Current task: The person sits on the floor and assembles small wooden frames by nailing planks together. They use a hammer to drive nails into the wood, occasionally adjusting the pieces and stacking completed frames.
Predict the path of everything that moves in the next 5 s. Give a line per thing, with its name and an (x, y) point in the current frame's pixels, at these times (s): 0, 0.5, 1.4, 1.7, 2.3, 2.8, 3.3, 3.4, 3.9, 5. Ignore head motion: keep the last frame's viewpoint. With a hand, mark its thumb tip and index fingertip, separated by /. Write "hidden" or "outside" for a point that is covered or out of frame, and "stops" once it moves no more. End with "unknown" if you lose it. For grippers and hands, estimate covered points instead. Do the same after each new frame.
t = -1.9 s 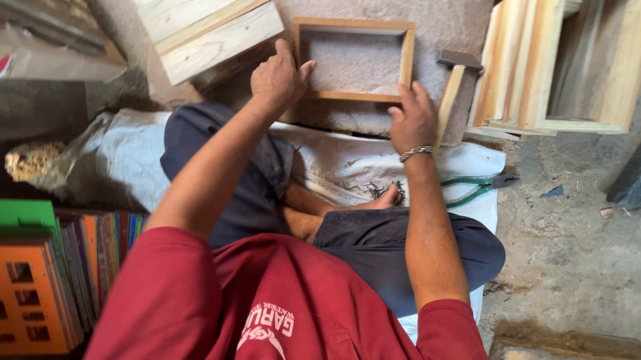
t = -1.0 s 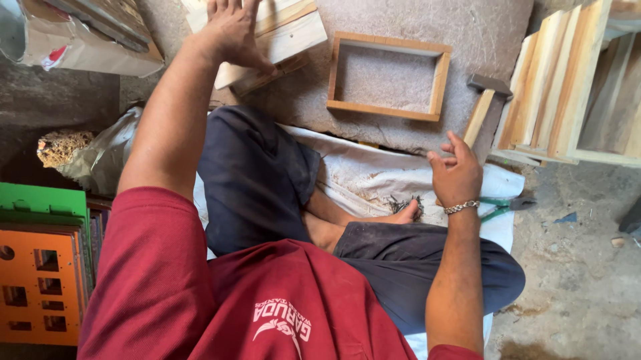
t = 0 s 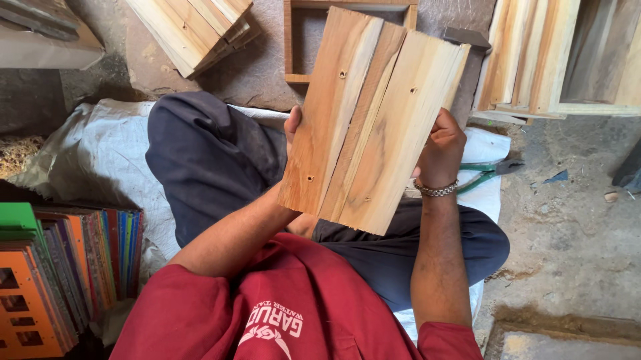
wooden plank panel: (371, 120) (373, 108) (429, 108) (424, 110) (368, 128) (350, 160) (342, 37) (342, 11) (350, 24) (352, 36)
left hand: (293, 108)/(351, 104) (359, 151)/(385, 100) (354, 135)/(354, 105) (349, 139)/(353, 121) (304, 145)/(309, 130) (260, 130)/(305, 146) outside outside (303, 30)/outside (300, 23)/(285, 3)
right hand: (419, 119)/(416, 113) (450, 116)/(438, 99) (488, 136)/(452, 100) (482, 135)/(450, 98) (437, 152)/(441, 108) (399, 169)/(404, 155) (404, 51)/(401, 44) (407, 34)/(399, 24) (387, 89)/(417, 47) (381, 85)/(408, 43)

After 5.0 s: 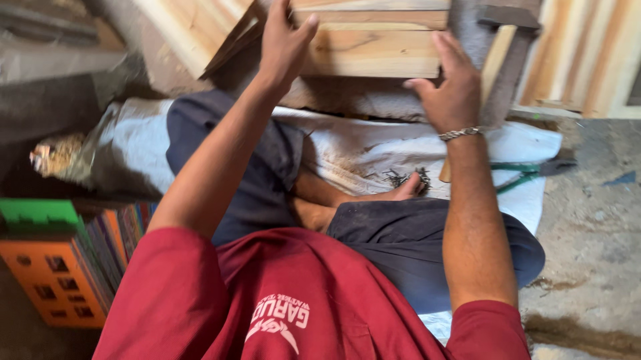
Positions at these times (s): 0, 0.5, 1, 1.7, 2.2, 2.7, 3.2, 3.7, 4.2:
wooden plank panel: (369, 30) (371, 35) (376, 32) (371, 14) (381, 12) (386, 12) (376, 18) (377, 26) (368, 27)
right hand: (405, 83)/(436, 33) (412, 78)/(434, 34) (415, 80)/(440, 36) (422, 59)/(441, 41) (426, 61)/(446, 43) (425, 62)/(447, 44) (430, 64)/(447, 49) (440, 60)/(447, 47) outside

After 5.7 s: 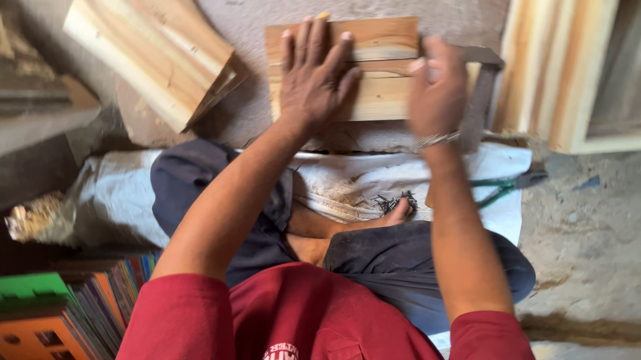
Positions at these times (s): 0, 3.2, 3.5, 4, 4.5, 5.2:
wooden plank panel: (346, 70) hidden (340, 63) (330, 69) (321, 75) (361, 37)
left hand: (358, 69)/(346, 33) (369, 205)/(366, 200) (344, 193)/(350, 187) (354, 177)/(345, 177) (350, 180)/(342, 176) (393, 8)/outside

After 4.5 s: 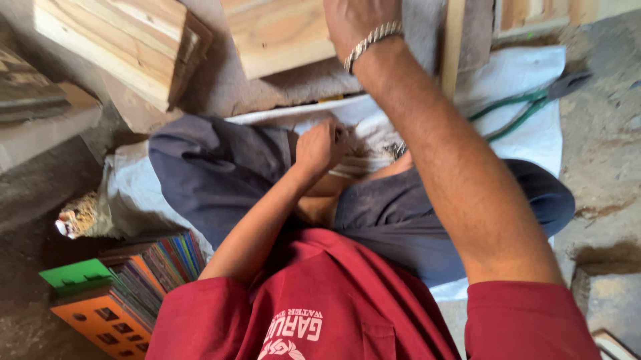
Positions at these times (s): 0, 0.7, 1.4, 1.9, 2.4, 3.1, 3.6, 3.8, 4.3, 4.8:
wooden plank panel: (285, 28) outside outside outside outside outside outside outside outside outside
wooden-handled hammer: (453, 42) (453, 42) (453, 42) (453, 42) (455, 5) outside outside outside outside outside
left hand: (348, 134)/(339, 131) outside outside outside outside outside outside outside outside outside
right hand: (336, 23)/(341, 13) outside outside outside (436, 41)/(478, 4) (421, 16)/outside (422, 19)/outside (420, 16)/outside (420, 26)/outside (420, 33)/outside

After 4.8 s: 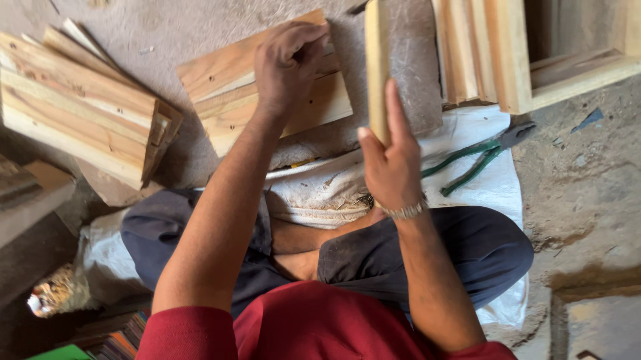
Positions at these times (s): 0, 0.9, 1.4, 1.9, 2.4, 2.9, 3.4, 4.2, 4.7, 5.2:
wooden-handled hammer: (377, 55) (390, 61) (461, 49) (547, 125) (391, 74) (381, 68) (388, 63) (384, 103) (391, 86) (390, 74)
left hand: (323, 33)/(323, 30) (323, 38)/(299, 14) (314, 38)/(296, 15) (302, 37)/(283, 6) (305, 37)/(294, 21) (344, 180)/(350, 176) (360, 197)/(356, 196) (353, 213)/(356, 206) (341, 177)/(338, 179) (336, 57)/(332, 47)
right hand: (367, 121)/(401, 67) (370, 141)/(387, 99) (402, 139)/(440, 101) (436, 158)/(510, 146) (372, 147)/(390, 108) (370, 121)/(407, 77) (377, 123)/(419, 75) (372, 124)/(399, 84) (379, 136)/(408, 89) (379, 129)/(416, 82)

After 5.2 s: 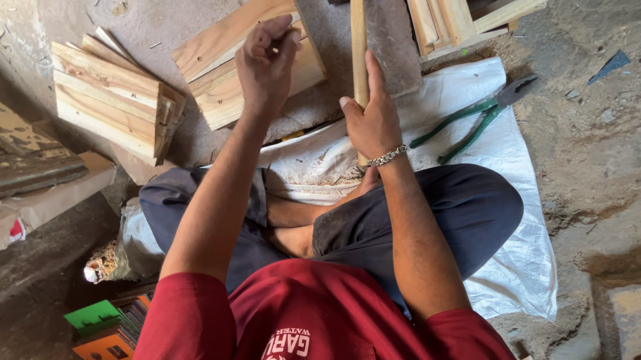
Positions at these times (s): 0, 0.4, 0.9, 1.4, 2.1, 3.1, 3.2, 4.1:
wooden-handled hammer: (359, 50) (360, 47) (358, 46) (323, 53) (322, 26) (338, 62) (344, 55) (370, 64)
left hand: (293, 34)/(289, 26) (299, 24)/(295, 20) (298, 25)/(295, 20) (303, 33)/outside (302, 34)/outside (288, 31)/(245, 4) (291, 32)/outside (356, 165)/(355, 160)
right hand: (347, 100)/(374, 51) (346, 99)/(376, 49) (345, 102)/(365, 65) (341, 131)/(345, 89) (345, 126)/(348, 89) (350, 139)/(353, 101) (350, 133)/(359, 95) (359, 122)/(379, 80)

